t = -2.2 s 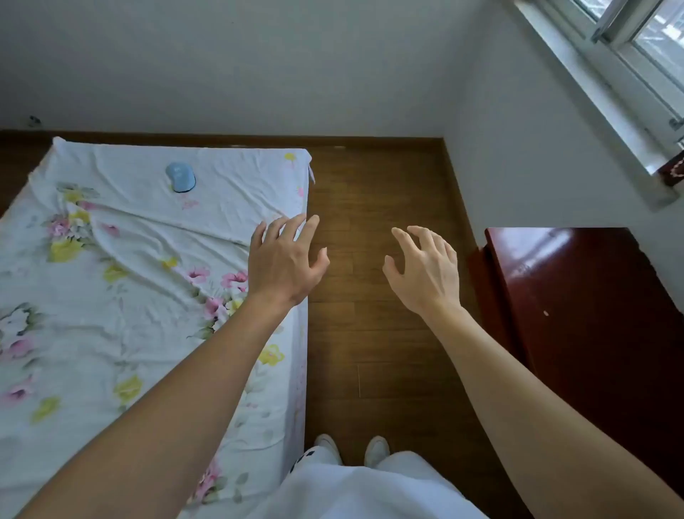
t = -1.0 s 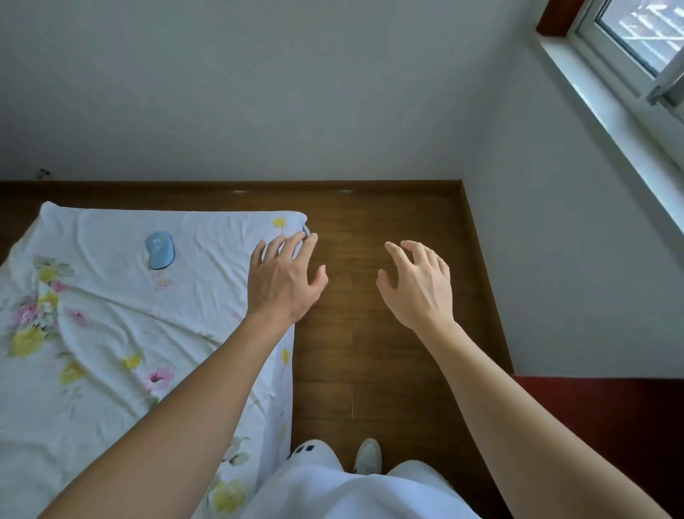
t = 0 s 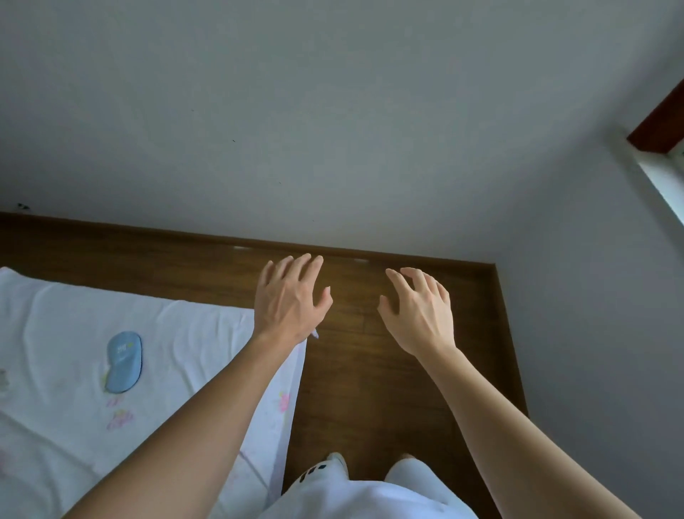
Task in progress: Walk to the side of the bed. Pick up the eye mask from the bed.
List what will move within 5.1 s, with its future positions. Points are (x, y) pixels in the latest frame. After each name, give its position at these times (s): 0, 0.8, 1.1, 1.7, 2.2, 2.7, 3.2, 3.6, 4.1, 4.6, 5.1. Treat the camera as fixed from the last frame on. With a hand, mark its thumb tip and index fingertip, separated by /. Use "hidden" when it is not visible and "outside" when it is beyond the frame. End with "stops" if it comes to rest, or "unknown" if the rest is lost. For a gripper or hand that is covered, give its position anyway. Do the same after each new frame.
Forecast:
light blue eye mask with black back: (124, 362) (124, 362) (124, 362) (124, 362) (124, 362) (124, 362) (124, 362) (124, 362) (120, 370) (90, 350) (8, 298)
left hand: (323, 289)/(313, 263) (313, 157)/(298, 146) (281, 150)/(263, 145) (167, 156)/(147, 160) (80, 183)/(62, 197) (45, 243)/(29, 263) (109, 302)/(99, 321) (141, 346)/(120, 360) (124, 364)/(118, 369) (105, 356)/(106, 353) outside/(3, 302)
right hand: (384, 298)/(393, 274) (345, 148)/(345, 137) (307, 142)/(303, 133) (189, 143)/(180, 138) (96, 173)/(80, 171) (30, 233)/(5, 243) (74, 292)/(56, 308) (118, 332)/(103, 351) (131, 339)/(113, 360) (83, 345)/(73, 358) outside

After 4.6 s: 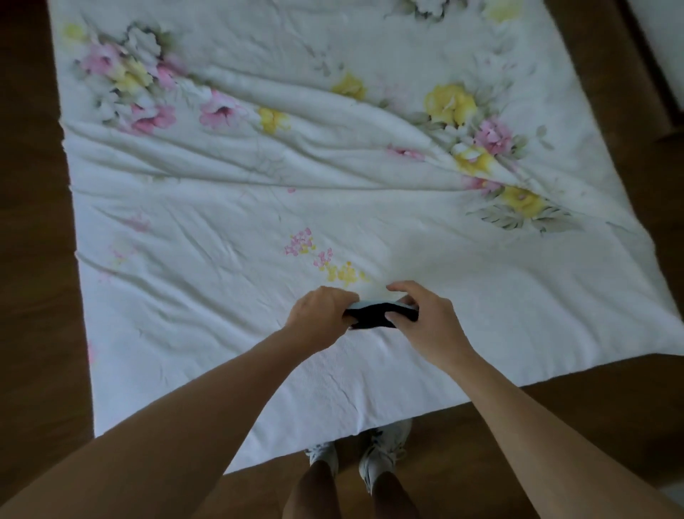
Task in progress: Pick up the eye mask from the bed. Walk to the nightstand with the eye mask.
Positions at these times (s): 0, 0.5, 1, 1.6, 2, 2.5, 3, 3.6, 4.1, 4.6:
light blue eye mask with black back: (376, 312) (432, 383) hidden hidden hidden hidden hidden hidden hidden hidden
left hand: (349, 314)/(346, 319) (441, 385)/(442, 362) unknown
right hand: (390, 316)/(385, 292) (435, 324)/(420, 292) unknown

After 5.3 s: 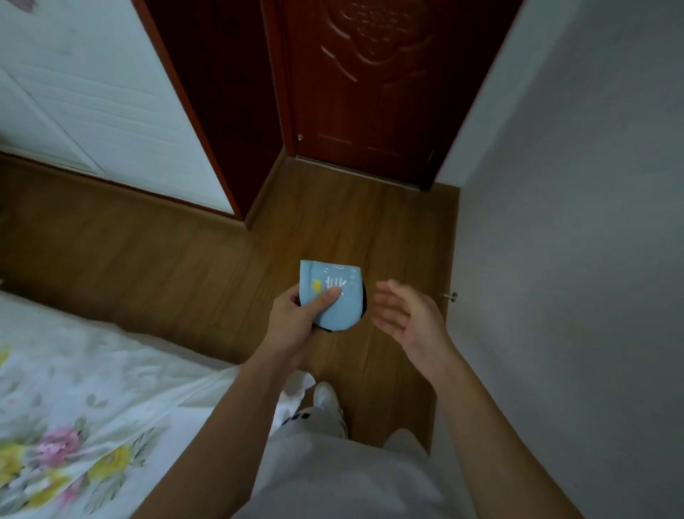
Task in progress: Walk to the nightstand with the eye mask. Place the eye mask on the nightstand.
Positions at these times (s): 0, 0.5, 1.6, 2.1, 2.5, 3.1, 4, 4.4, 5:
light blue eye mask with black back: (331, 294) (262, 201) (102, 136) outside outside outside outside outside outside
left hand: (336, 295)/(333, 287) (264, 194)/(264, 199) (99, 119)/(105, 140) outside outside outside outside outside outside
right hand: (386, 286)/(376, 287) (299, 184)/(293, 190) (118, 109)/(120, 124) outside outside outside outside outside outside

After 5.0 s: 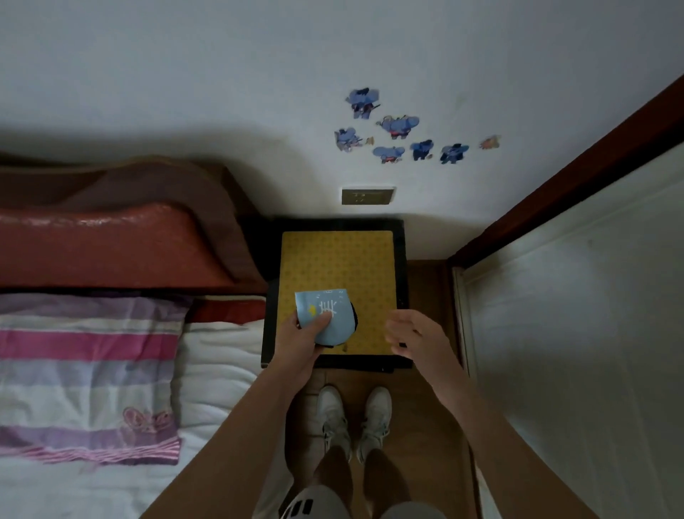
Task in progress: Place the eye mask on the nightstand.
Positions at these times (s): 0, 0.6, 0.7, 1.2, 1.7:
light blue eye mask with black back: (326, 317) (330, 305) (330, 305) (326, 303) (332, 288)
left hand: (329, 318)/(323, 311) (331, 304)/(319, 304) (331, 304)/(318, 302) (339, 349)/(331, 317) (346, 331)/(340, 300)
right hand: (386, 325)/(383, 321) (358, 348)/(364, 320) (358, 351)/(365, 322) (360, 357)/(367, 325) (359, 357)/(366, 324)

